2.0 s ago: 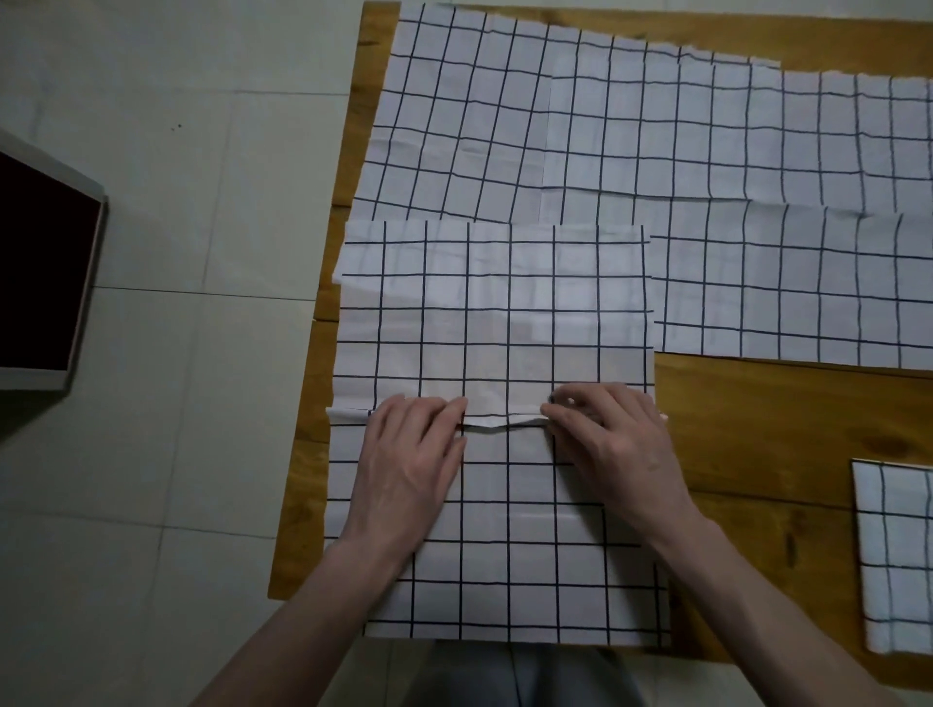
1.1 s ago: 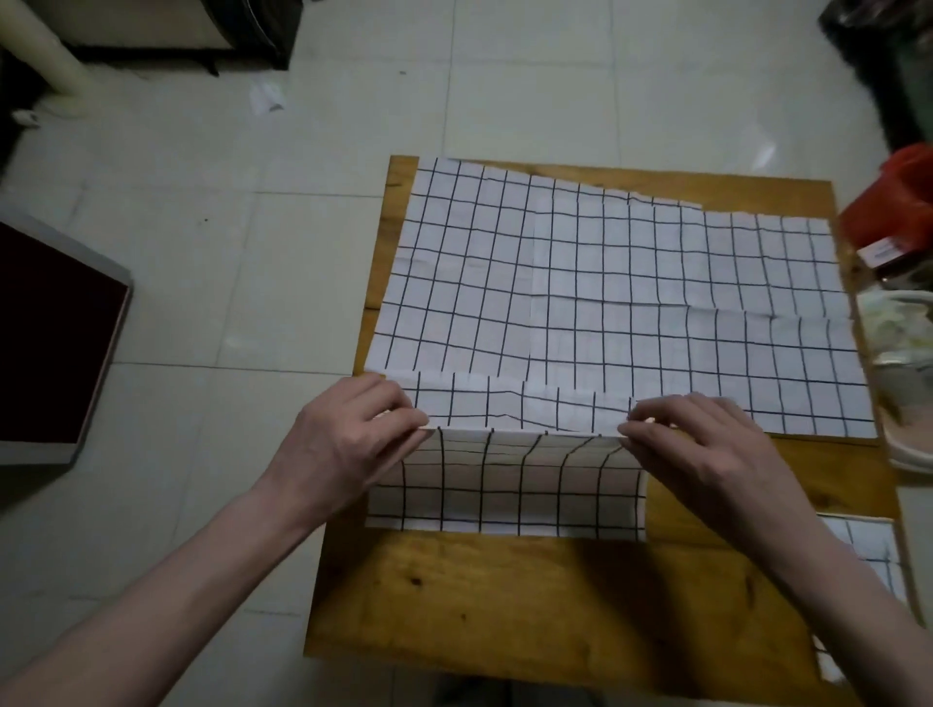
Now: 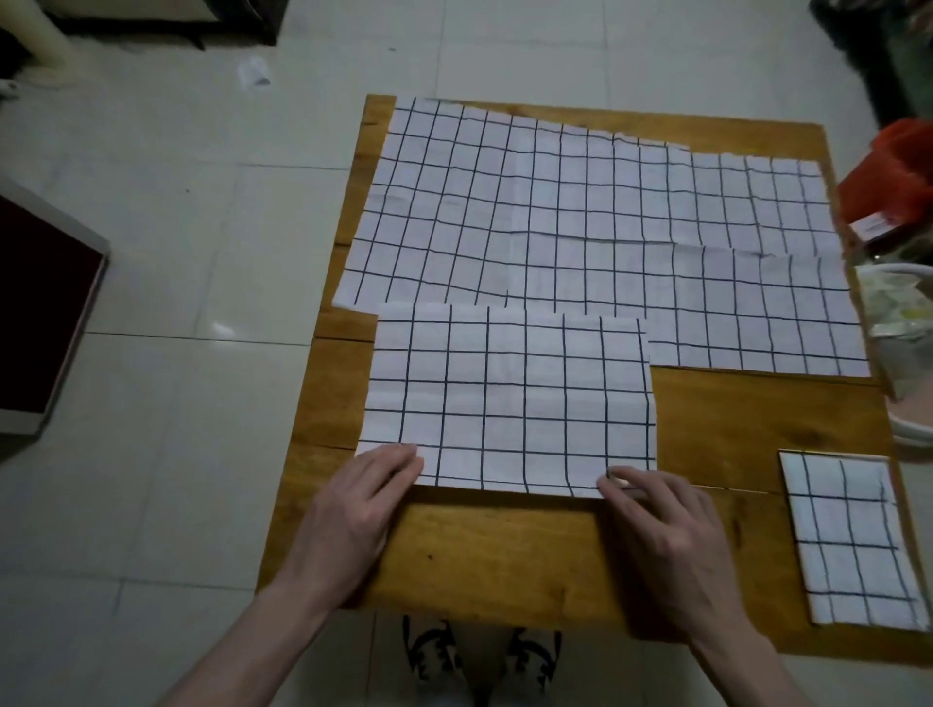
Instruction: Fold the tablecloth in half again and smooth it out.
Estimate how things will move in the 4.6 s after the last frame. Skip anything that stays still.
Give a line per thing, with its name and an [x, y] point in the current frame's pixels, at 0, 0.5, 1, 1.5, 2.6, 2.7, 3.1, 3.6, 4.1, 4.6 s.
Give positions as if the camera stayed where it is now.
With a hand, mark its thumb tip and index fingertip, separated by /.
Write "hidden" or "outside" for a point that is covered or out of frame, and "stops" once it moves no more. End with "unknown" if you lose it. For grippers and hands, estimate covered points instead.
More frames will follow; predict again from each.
white grid-patterned tablecloth: [509, 398] [516, 417] [517, 415] [519, 417] [514, 417] [515, 419] [517, 424] [522, 430] [536, 453] [547, 454]
left hand: [383, 513]/[414, 459] [424, 554]/[424, 488] [493, 559]/[483, 493] [449, 562]/[449, 494] [448, 572]/[436, 497] [456, 570]/[437, 496] [548, 579]/[531, 507] [553, 590]/[537, 516] [577, 606]/[552, 532] [576, 590]/[551, 524]
right hand: [633, 531]/[614, 478] [611, 535]/[617, 490] [461, 578]/[488, 496] [479, 580]/[497, 504] [619, 554]/[650, 506] [629, 552]/[650, 510] [636, 515]/[671, 492] [626, 505]/[664, 489] [650, 528]/[696, 506] [700, 512]/[668, 518]

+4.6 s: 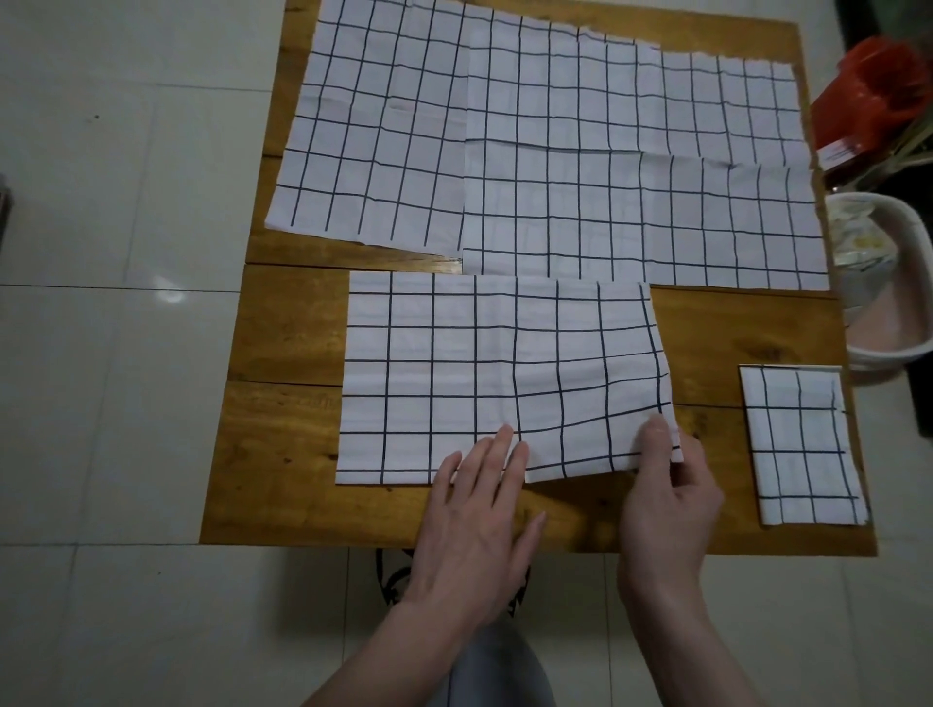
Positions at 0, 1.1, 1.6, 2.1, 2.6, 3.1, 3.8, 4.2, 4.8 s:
white grid-patterned tablecloth: [507, 376] [426, 377] [413, 373] [411, 373] [411, 368] [444, 357] [442, 364] stops
left hand: [539, 510]/[514, 449] [389, 482]/[345, 404] [363, 497]/[325, 414] [353, 509]/[359, 454] [423, 508]/[420, 452] [396, 488]/[383, 434] [409, 502]/[395, 440] [392, 507]/[388, 445] [395, 503]/[388, 444]
right hand: [663, 420]/[630, 430] [367, 442]/[367, 393] [333, 462]/[342, 392] [405, 435]/[383, 388] [478, 404]/[470, 363] [468, 453]/[483, 403] [422, 508]/[426, 438] [441, 510]/[446, 437] [508, 484]/[538, 424]

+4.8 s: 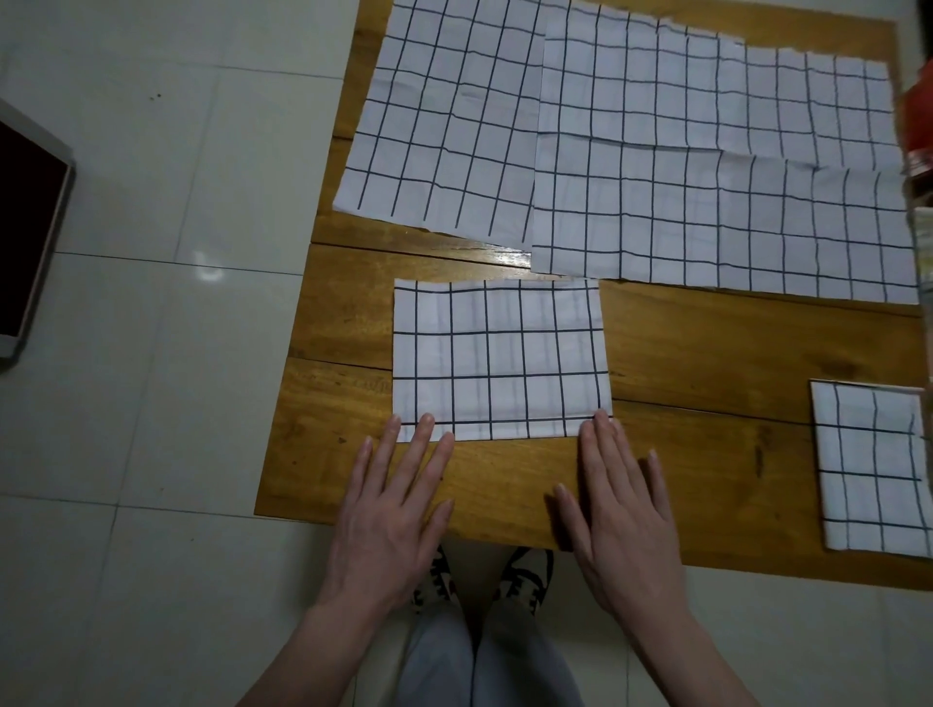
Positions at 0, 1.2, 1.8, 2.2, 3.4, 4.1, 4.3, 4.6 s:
white grid-patterned tablecloth: [501, 359] [517, 381] [523, 383] [586, 406] [521, 384] [519, 388] stops
left hand: [446, 492]/[441, 433] [526, 518]/[519, 453] [537, 518]/[525, 456] [588, 541]/[571, 473] [461, 484]/[454, 430] [456, 493]/[468, 443] [452, 486]/[458, 435] [452, 484]/[445, 429]
right hand: [562, 483]/[594, 425] [592, 426]/[637, 409] [602, 433]/[639, 401] [652, 470]/[649, 459] [487, 446]/[489, 409] [511, 443]/[492, 395] [559, 432]/[537, 382] [543, 432]/[536, 388]

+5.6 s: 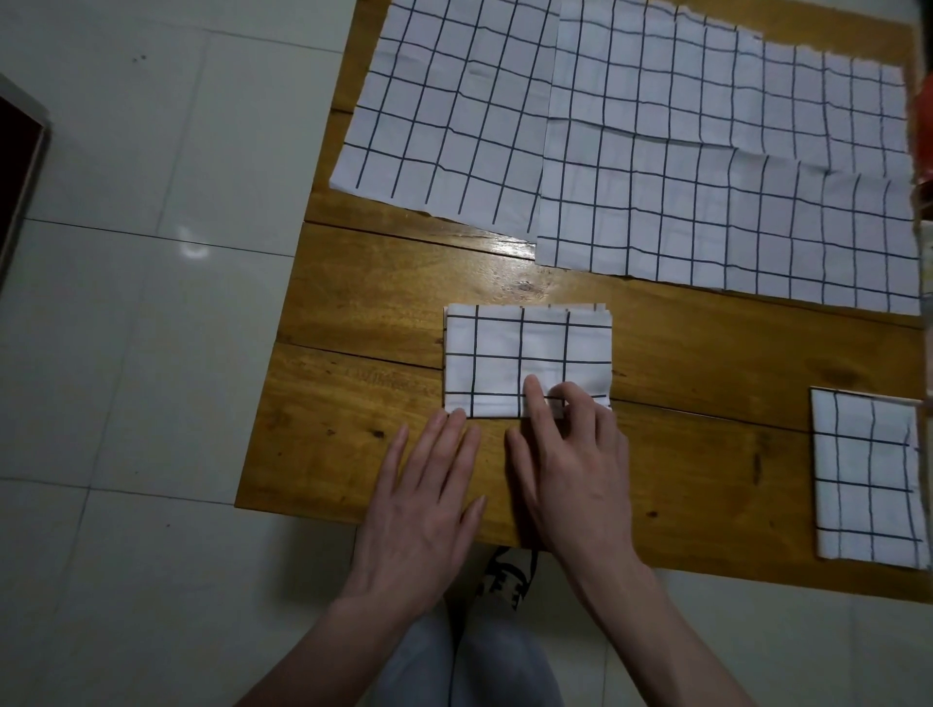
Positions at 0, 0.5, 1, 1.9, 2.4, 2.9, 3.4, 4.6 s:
white grid-patterned tablecloth: [528, 360] [531, 358] [533, 359] [533, 359] [531, 358] [540, 387] [546, 401] [770, 457]
left hand: [476, 491]/[464, 424] [478, 476]/[467, 411] [466, 461]/[454, 398] [462, 466]/[450, 401] [463, 464]/[450, 400] [465, 437]/[455, 394] [495, 400]/[463, 344] [698, 430]/[707, 422]
right hand: [522, 434]/[544, 383] [525, 426]/[545, 380] [532, 433]/[550, 381] [519, 477]/[545, 412] [573, 452]/[594, 411] [556, 377]/[584, 315] [569, 392]/[568, 369] [830, 446]/[819, 438]

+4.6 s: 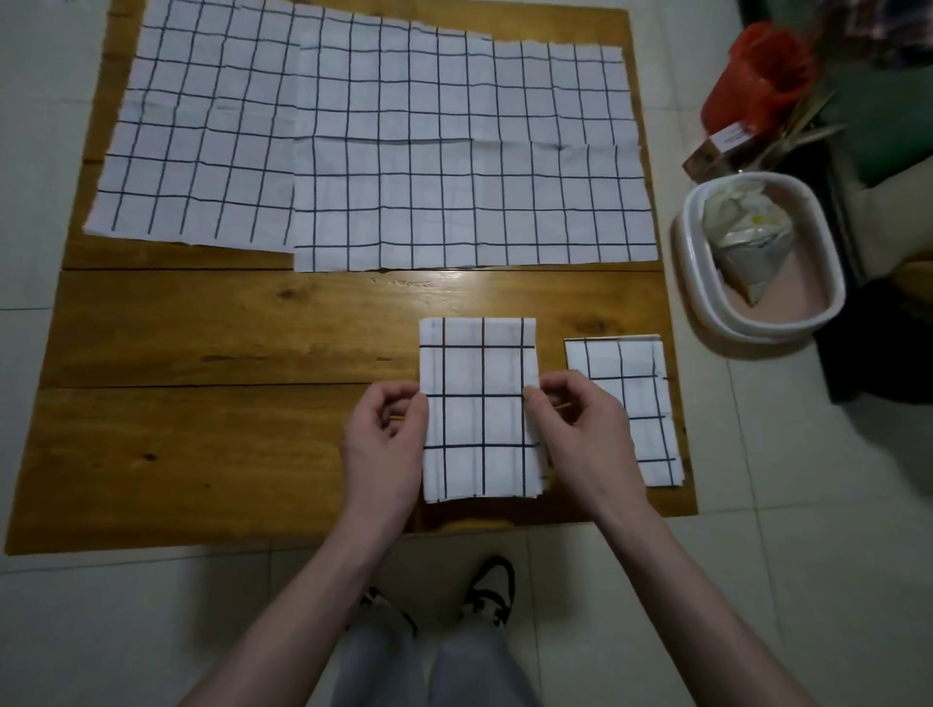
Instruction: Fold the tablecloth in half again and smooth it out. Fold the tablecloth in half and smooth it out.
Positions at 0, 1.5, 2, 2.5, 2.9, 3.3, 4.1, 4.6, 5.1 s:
white grid-patterned tablecloth: [480, 408] [510, 409] stops
left hand: [420, 396]/[423, 387] [397, 438]/[389, 400] unknown
right hand: [534, 388]/[530, 383] [535, 449]/[547, 382] unknown

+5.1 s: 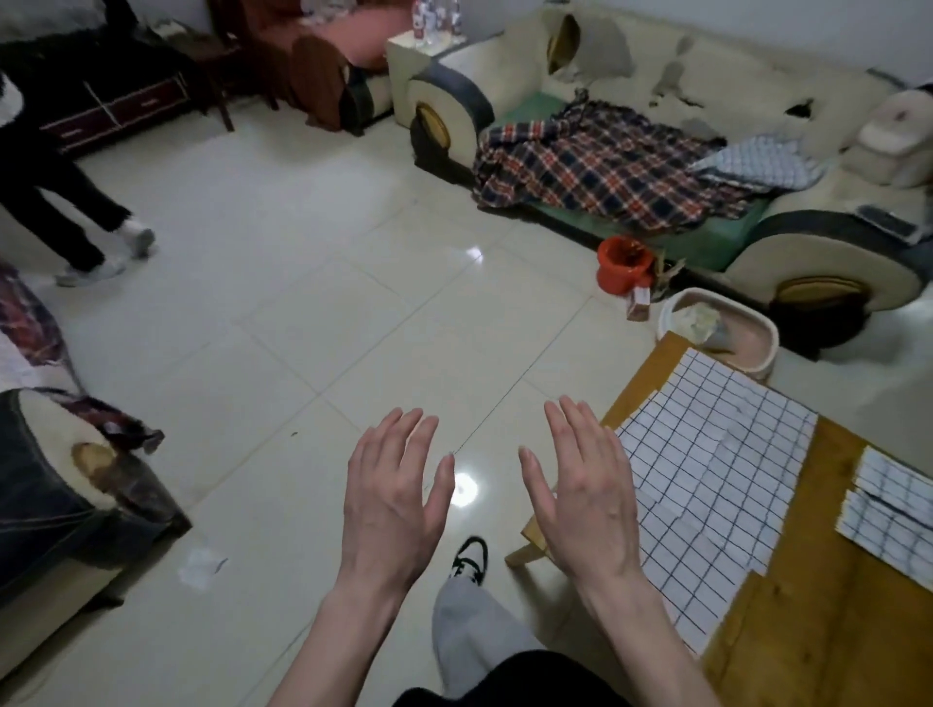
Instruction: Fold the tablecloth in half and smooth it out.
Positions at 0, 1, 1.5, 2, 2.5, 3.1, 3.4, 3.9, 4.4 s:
left hand: [440, 457]/[426, 422] [556, 238]/[560, 220] [619, 190]/[629, 181] [684, 215]/[699, 214] [733, 250]/[751, 252] [761, 320]/[773, 331] [746, 374]/[759, 385] [729, 411]/[743, 423] [726, 415]/[734, 425]
right hand: [532, 451]/[556, 408] [614, 262]/[640, 258] [661, 222]/[695, 223] [707, 267]/[746, 278] [749, 299]/[783, 326] [757, 365]/[779, 395] [729, 405]/[746, 433] [704, 444]/[718, 459] [701, 461]/[707, 465]

